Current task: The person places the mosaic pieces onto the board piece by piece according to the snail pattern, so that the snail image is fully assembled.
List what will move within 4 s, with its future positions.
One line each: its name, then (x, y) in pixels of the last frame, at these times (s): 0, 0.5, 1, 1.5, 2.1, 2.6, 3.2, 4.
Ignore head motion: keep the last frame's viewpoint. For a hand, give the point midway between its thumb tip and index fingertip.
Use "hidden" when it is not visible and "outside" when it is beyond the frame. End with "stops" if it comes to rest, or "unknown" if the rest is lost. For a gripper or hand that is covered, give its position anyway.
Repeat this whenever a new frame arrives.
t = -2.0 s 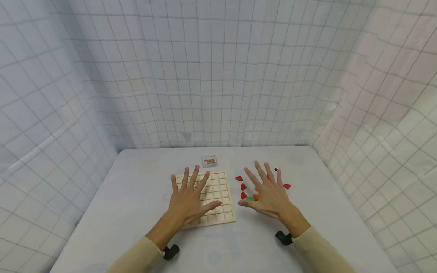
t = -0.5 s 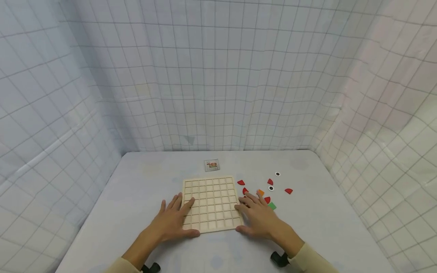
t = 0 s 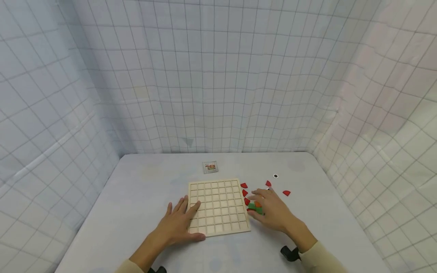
white eye tile: (269, 190) (269, 190) (271, 191) (266, 189) (238, 188) (210, 191) (203, 191) (201, 192)
right hand: (242, 206) (260, 192) (261, 193) (257, 191) (229, 189) (203, 190) (195, 191) (193, 191)

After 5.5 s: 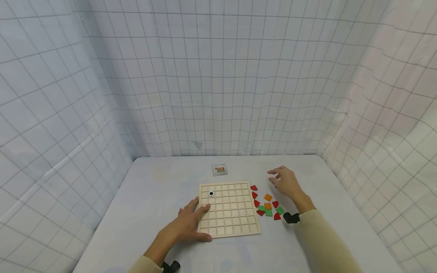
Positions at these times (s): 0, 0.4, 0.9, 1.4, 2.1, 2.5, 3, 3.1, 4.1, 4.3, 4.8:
white eye tile: (285, 178) (285, 178) (285, 179) (284, 180) (270, 178) (254, 179) (235, 186) (232, 187) (220, 193) stops
right hand: (261, 176) (275, 177) (277, 179) (277, 180) (262, 178) (247, 180) (227, 186) (224, 188) (214, 192) stops

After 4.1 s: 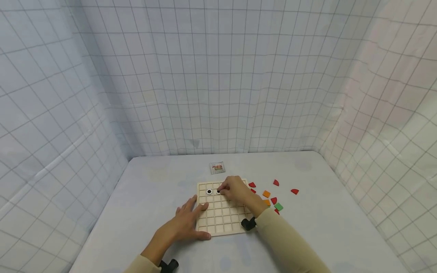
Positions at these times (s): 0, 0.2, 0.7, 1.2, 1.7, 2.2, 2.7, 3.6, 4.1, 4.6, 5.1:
red quarter-circle tile: (252, 184) (252, 184) (252, 184) (252, 184) (252, 184) (252, 184) (252, 184) (252, 183) (250, 181) (239, 184) (223, 189)
right hand: (212, 191) (212, 191) (210, 191) (210, 193) (217, 190) (236, 183) (245, 185) (245, 182) (243, 179) (231, 182) (216, 188)

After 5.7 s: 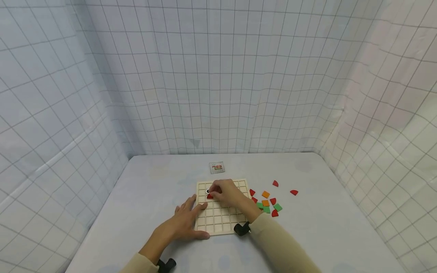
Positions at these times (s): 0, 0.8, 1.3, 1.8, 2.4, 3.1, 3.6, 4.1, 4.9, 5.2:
right hand: (203, 193) (202, 195) (203, 198) (219, 200) (247, 210) (249, 211) (250, 212) (250, 213) (249, 210) (246, 207)

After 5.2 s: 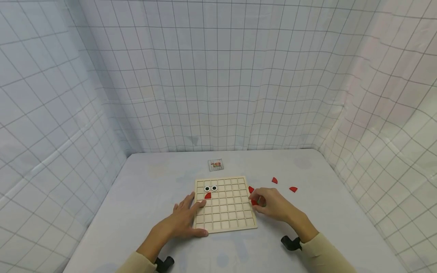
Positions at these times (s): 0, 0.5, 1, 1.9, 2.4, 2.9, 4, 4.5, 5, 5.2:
red quarter-circle tile: (254, 202) (247, 200) (234, 195) (216, 194) stops
right hand: (245, 205) (238, 202) (225, 194) (208, 192) (206, 194) (208, 195) (211, 200) (228, 200) (247, 201) (250, 205)

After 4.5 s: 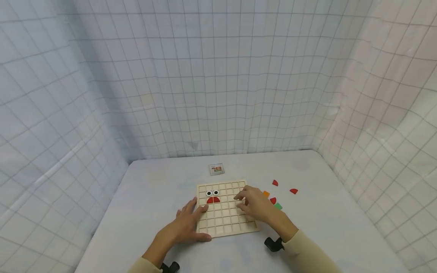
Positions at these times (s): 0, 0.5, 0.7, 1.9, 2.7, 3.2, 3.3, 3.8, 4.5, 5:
green square tile: (260, 205) (260, 205) (260, 205) (257, 207) (240, 205) (222, 207) (220, 208) (219, 206) stops
right hand: (229, 203) (248, 204) (251, 207) (251, 207) (234, 206) (217, 207) (215, 207) stops

